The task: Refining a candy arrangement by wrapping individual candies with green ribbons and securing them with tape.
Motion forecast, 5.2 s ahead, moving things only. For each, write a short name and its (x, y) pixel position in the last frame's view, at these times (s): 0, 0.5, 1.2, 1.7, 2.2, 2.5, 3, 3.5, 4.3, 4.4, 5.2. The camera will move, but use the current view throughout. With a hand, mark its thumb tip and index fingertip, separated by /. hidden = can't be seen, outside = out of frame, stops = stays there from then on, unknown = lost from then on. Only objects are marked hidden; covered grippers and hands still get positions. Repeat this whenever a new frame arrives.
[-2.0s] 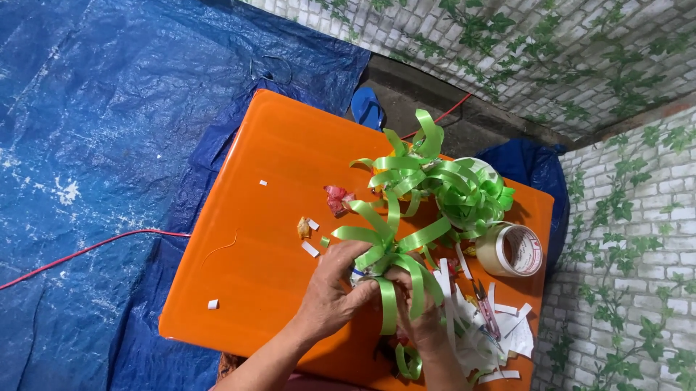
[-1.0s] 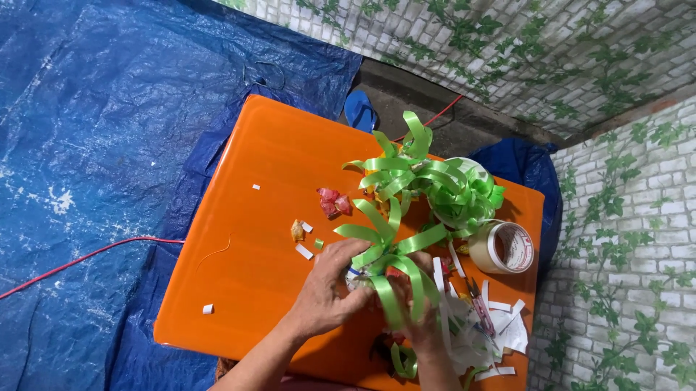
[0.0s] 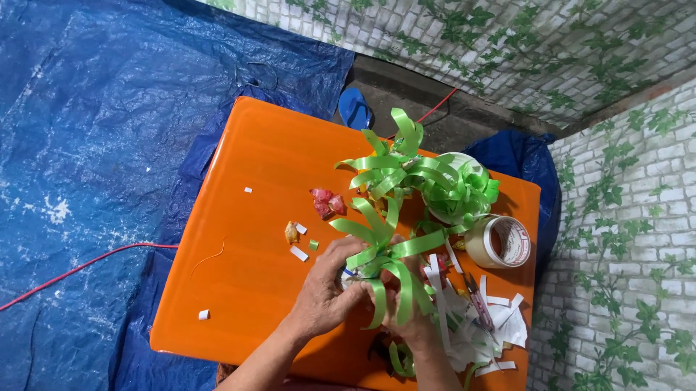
candy arrangement with green ribbon leaves on a white base: (378, 256) (379, 268) (368, 258) (347, 269) (352, 270) (352, 277) stops
green ribbon strip: hidden hidden hidden (424, 231) (467, 264) (468, 278) (466, 297) (486, 274) (455, 296) (453, 308) (457, 317)
curled green ribbon piece: hidden hidden hidden hidden (489, 293) (476, 321) (447, 298) (439, 279) (433, 250) stops
left hand: (368, 282)/(366, 249) (364, 282)/(372, 255) (352, 299)/(356, 238) (344, 286)/(345, 265) (335, 288)/(344, 241) (329, 299)/(341, 247) (362, 363)/(358, 339) (419, 261)/(425, 267) (459, 299)/(454, 315) (449, 300)/(448, 309) (440, 336)/(433, 350)
right hand: (375, 283)/(389, 250) (357, 283)/(371, 253) (425, 365)/(420, 339) (448, 250)/(416, 231) (467, 237)/(463, 224) (475, 254)/(470, 242) (474, 280)/(470, 268) (500, 255)/(497, 246) (480, 284)/(477, 272) (466, 298)/(459, 291) (476, 308)/(469, 305)

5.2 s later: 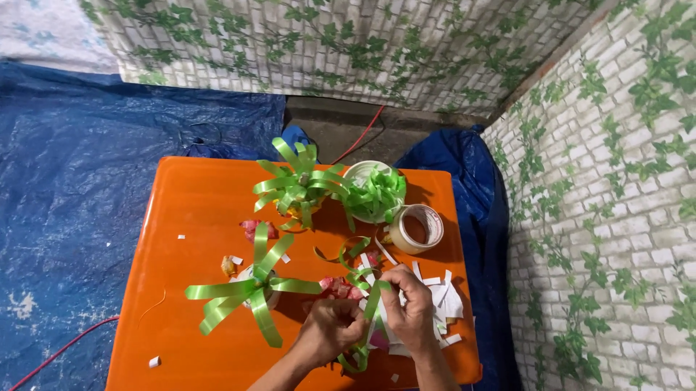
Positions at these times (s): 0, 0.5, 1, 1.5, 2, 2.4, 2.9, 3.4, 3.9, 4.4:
candy arrangement with green ribbon leaves on a white base: (259, 287) (259, 287) (259, 287) (259, 287) (259, 283) (262, 287) (272, 285) (287, 294) (295, 299) (268, 290)
green ribbon strip: (373, 300) (369, 309) (375, 314) (368, 319) (351, 308) (334, 311) (316, 329) (319, 337) (316, 337) hidden
left hand: (366, 322)/(359, 335) (356, 328)/(348, 338) (344, 322)/(341, 335) (349, 327)/(339, 343) (278, 301)/(247, 263) (278, 321)/(285, 302) (288, 319)/(292, 279) (289, 316)/(297, 294) (296, 311)/(300, 280) (288, 302)/(274, 270)
right hand: (382, 286)/(379, 286) (392, 294)/(381, 280) (385, 314)/(382, 303) (388, 311)/(383, 306) (328, 309)/(321, 307) (307, 299)/(305, 290) (308, 306)/(309, 303) (320, 302)/(321, 280) (305, 292)/(305, 271) (288, 308)/(289, 273)

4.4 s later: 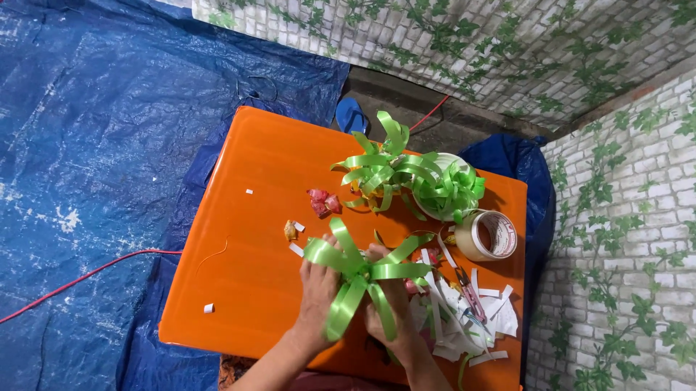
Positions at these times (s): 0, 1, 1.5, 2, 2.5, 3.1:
candy arrangement with green ribbon leaves on a white base: (360, 272) (364, 271) (365, 272) (365, 273) (353, 263) (332, 260)
left hand: (356, 283)/(348, 247) (351, 279)/(360, 265) (349, 284)/(359, 259) (348, 284)/(359, 254) (345, 284)/(349, 268) (328, 279)/(328, 238)
right hand: (359, 289)/(370, 256) (359, 289)/(364, 261) (358, 291)/(367, 262) (357, 290)/(367, 263) (357, 287)/(356, 267) (417, 255)/(418, 229)

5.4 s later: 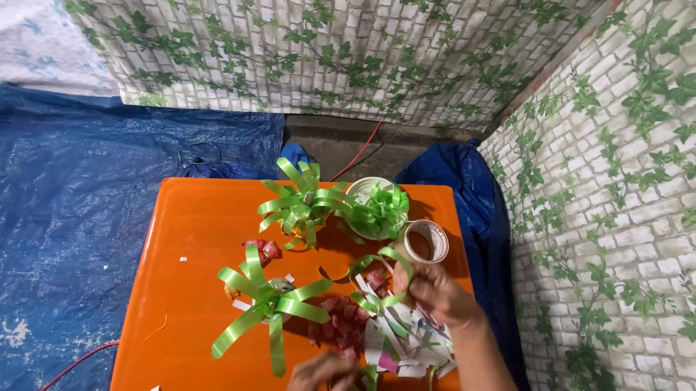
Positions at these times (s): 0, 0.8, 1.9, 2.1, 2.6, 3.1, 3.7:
green ribbon strip: (400, 264) (392, 319) (318, 292) (318, 293) (321, 293) (315, 308) hidden
left hand: (356, 363)/(356, 347) (384, 302)/(384, 318) (306, 334)/(272, 290) (306, 326)/(284, 288) (303, 311)/(282, 282) (289, 314)/(277, 289) (294, 304)/(299, 282)
right hand: (411, 286)/(407, 294) (379, 342)/(372, 345) (312, 303)/(308, 303) (308, 315)/(309, 304) (298, 314)/(300, 307) (309, 307)/(307, 287) (306, 332)/(308, 278)

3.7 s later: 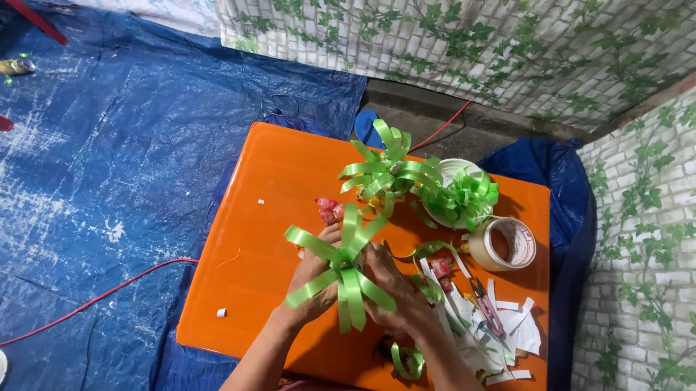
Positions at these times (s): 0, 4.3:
candy arrangement with green ribbon leaves on a white base: (344, 262) (324, 256)
left hand: (361, 270)/(368, 250) (398, 336)/(409, 333)
right hand: (361, 299)/(371, 248) (515, 194)/(500, 181)

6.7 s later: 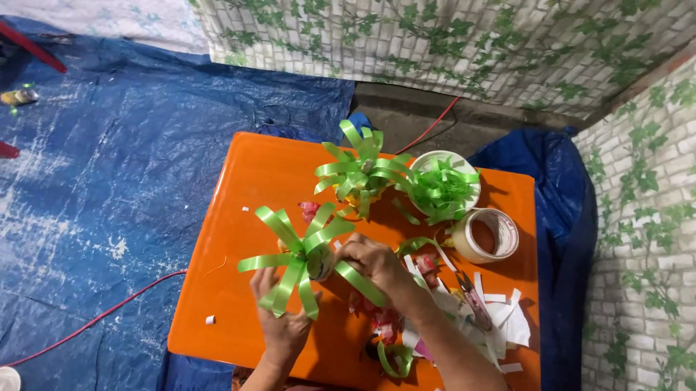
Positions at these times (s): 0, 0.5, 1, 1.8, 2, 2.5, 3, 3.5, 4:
candy arrangement with green ribbon leaves on a white base: (303, 257) (305, 256) (311, 263) (319, 261) (317, 257) (320, 262) stops
green ribbon strip: (360, 282) (348, 284) (351, 244) (363, 256) (363, 244) (367, 256) (371, 265) (363, 277) (360, 282)
left hand: (317, 290)/(285, 266) (320, 273)/(311, 246) (321, 275)/(314, 244) (316, 279)/(319, 266) (310, 267)/(308, 276) (328, 277)/(322, 258) (330, 278)/(332, 254) (327, 280)/(340, 250) (335, 281)/(344, 252)
right hand: (342, 270)/(338, 265) (328, 266)/(325, 263) (337, 272)/(344, 253) (344, 276)/(339, 274) (345, 282)/(338, 279) (347, 270)/(338, 270) (368, 281)/(367, 297) (353, 295)/(344, 287) (345, 301)/(337, 283)

